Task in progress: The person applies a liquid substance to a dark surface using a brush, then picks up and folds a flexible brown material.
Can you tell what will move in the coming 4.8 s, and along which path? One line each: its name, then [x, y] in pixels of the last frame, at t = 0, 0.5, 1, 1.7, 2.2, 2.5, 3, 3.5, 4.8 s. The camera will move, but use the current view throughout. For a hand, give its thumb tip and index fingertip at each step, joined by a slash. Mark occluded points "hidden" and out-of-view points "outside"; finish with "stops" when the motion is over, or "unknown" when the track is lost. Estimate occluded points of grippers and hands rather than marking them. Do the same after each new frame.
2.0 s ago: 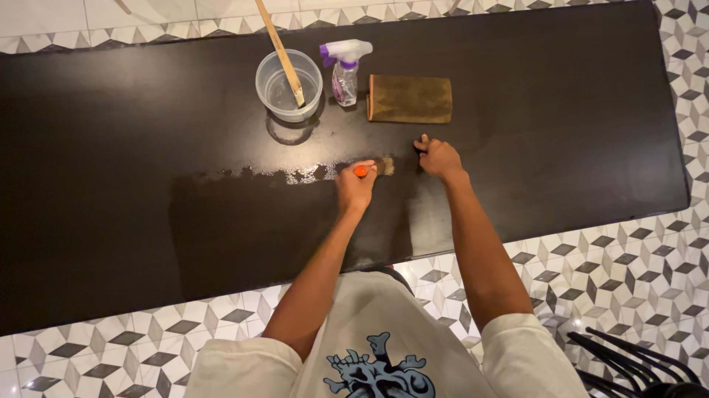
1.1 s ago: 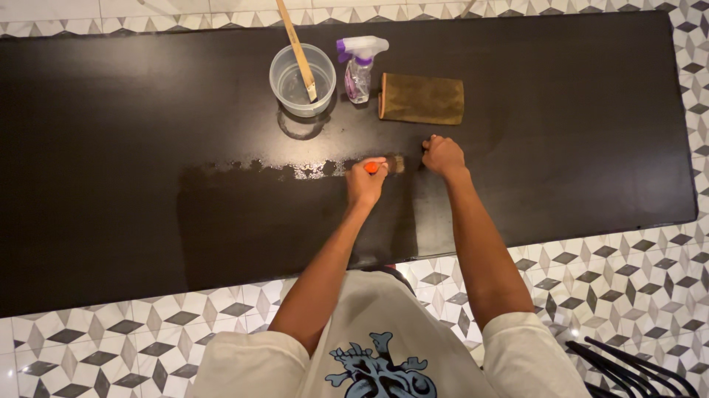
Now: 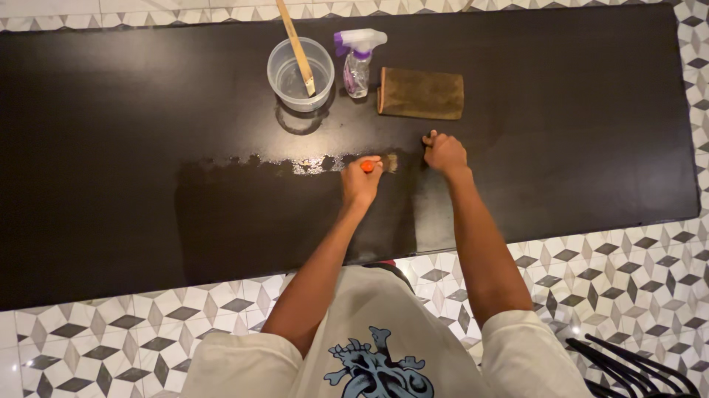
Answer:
orange-handled paintbrush: [379, 165] [377, 166] [370, 167] [358, 165] [353, 167] [358, 167] [345, 171] [343, 170] [346, 175]
left hand: [380, 163]/[376, 158] [379, 163]/[375, 157] [373, 165]/[369, 159] [359, 162]/[355, 158] [353, 163]/[348, 159] [359, 167]/[357, 160] [347, 171]/[345, 164] [341, 168]/[340, 163] [350, 174]/[348, 171]
right hand: [429, 143]/[425, 140] [429, 146]/[427, 140] [428, 144]/[424, 139] [429, 146]/[426, 138] [429, 145]/[428, 139] [403, 142]/[398, 133] [381, 148]/[365, 135] stops

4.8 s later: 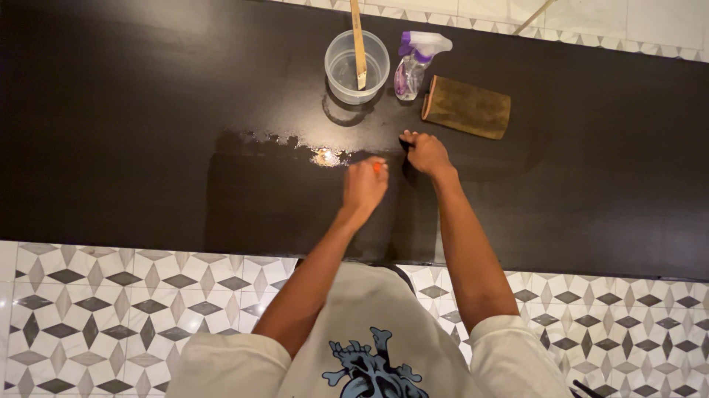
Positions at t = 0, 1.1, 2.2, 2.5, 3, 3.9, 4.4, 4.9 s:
orange-handled paintbrush: [380, 167] [366, 166] [347, 163] [389, 175] [341, 165] [344, 169] [320, 163] [328, 168]
left hand: [384, 166]/[382, 163] [368, 162]/[367, 159] [348, 167]/[346, 164] [389, 173]/[387, 167] [340, 166]/[338, 161] [346, 165]/[343, 163] [321, 159]/[320, 156] [331, 164]/[330, 159]
right hand: [414, 148]/[402, 135] [413, 149]/[402, 137] [410, 148]/[401, 137] [412, 150]/[403, 138] [413, 148]/[404, 139] [410, 146]/[404, 137] [410, 148]/[406, 139] [359, 147]/[350, 133]

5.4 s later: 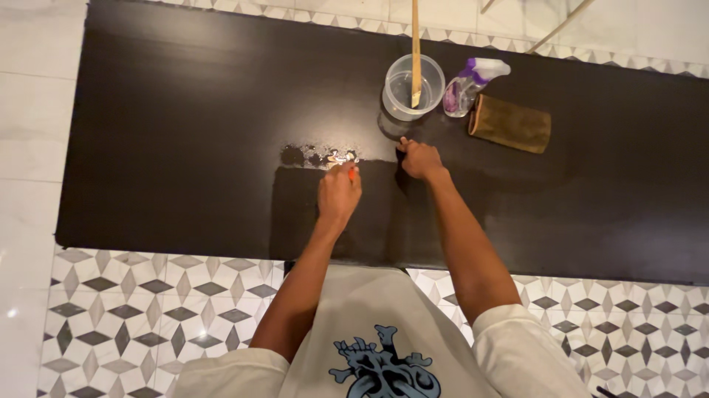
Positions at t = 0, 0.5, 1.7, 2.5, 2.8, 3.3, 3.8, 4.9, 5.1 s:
orange-handled paintbrush: [352, 172] [347, 176] [359, 179] [360, 176] [361, 174] [370, 178] [340, 172] [366, 199] [393, 198]
left hand: [356, 169]/[353, 165] [350, 171]/[348, 168] [364, 177]/[362, 172] [364, 173]/[363, 170] [363, 171]/[361, 168] [373, 175]/[371, 171] [343, 172]/[340, 166] [373, 190]/[369, 183] [400, 193]/[395, 188]
right hand: [409, 158]/[400, 146] [407, 160]/[396, 147] [407, 161]/[396, 148] [407, 160]/[397, 150] [407, 161]/[397, 148] [406, 160]/[398, 150] [408, 162]/[399, 151] [422, 195]/[423, 186] [396, 202]/[398, 178]

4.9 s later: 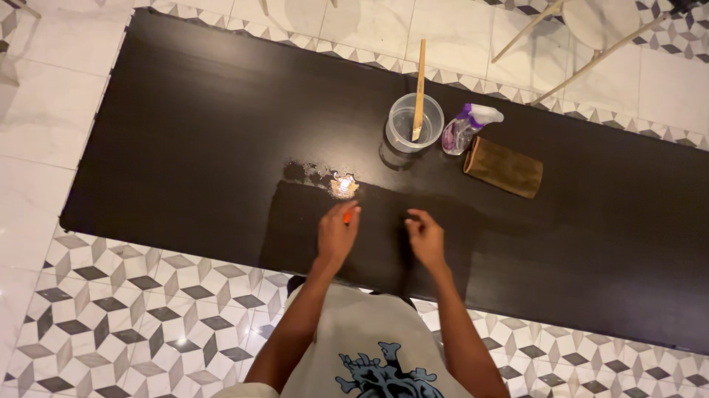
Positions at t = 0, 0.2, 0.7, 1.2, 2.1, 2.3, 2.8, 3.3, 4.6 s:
orange-handled paintbrush: [349, 217] [377, 219] [394, 209] [338, 187] [331, 183] [360, 191] [323, 175] [358, 180] [322, 179]
left hand: [357, 208]/[355, 201] [383, 214]/[380, 209] [367, 209]/[364, 197] [277, 181]/[272, 183] [278, 180]/[273, 183] [278, 180]/[273, 183] [280, 181]/[276, 184] [283, 181]/[278, 184] [284, 184]/[279, 187]
right hand: [408, 220]/[410, 211] [378, 223]/[384, 199] [387, 206]/[390, 198] [332, 186]/[337, 177] [322, 181]/[323, 173] [355, 189]/[359, 183] [313, 177]/[314, 168] [354, 183]/[359, 180] [317, 179]/[316, 172]

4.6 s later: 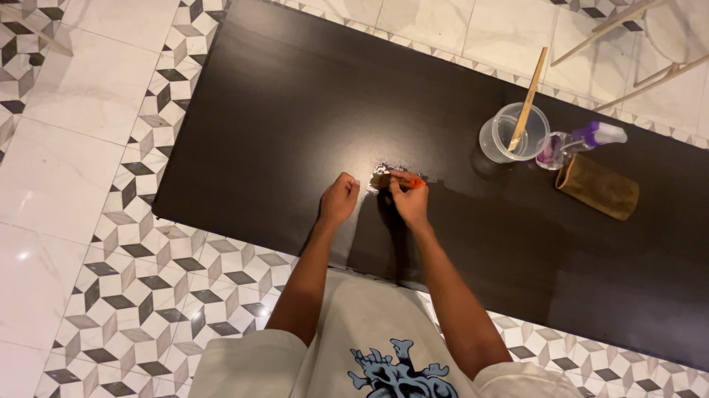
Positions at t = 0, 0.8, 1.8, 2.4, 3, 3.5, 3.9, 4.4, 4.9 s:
orange-handled paintbrush: [398, 180] [462, 207] [430, 182] [407, 169] [409, 170] [414, 172] [413, 171] stops
right hand: [393, 179]/[392, 172] [459, 207]/[458, 196] [436, 179]/[436, 178] [411, 167]/[411, 166] [413, 168]/[410, 168] [419, 169]/[416, 169] [419, 169]/[415, 169] [415, 165]/[412, 165] [413, 168]/[411, 167]

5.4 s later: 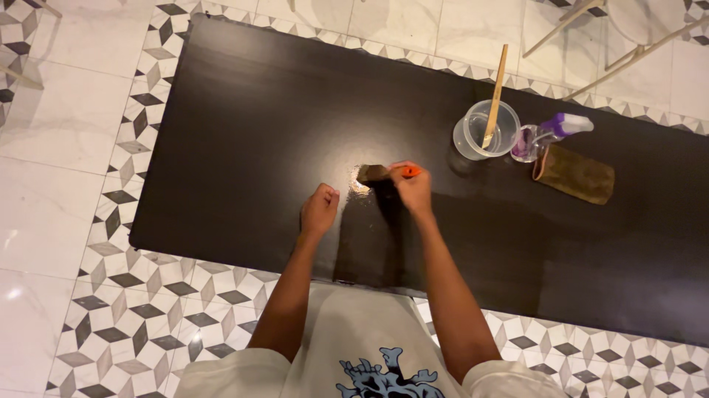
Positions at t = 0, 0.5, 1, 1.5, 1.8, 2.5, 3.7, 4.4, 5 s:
orange-handled paintbrush: [390, 171] [393, 172] [402, 175] [409, 176] [400, 175] [422, 179] [413, 172] [421, 178] [437, 182]
left hand: [337, 192]/[331, 195] [337, 191]/[331, 195] [336, 191]/[330, 195] [334, 190]/[329, 194] [335, 191]/[330, 195] [381, 224]/[374, 224] [373, 217]/[356, 231] [369, 216]/[354, 230] [367, 216]/[351, 229]
right hand: [392, 170]/[390, 169] [395, 168]/[393, 168] [406, 172]/[403, 172] [413, 174]/[410, 173] [402, 174]/[401, 173] [424, 175]/[422, 175] [413, 171]/[411, 171] [425, 174]/[424, 174] [443, 181]/[440, 179]

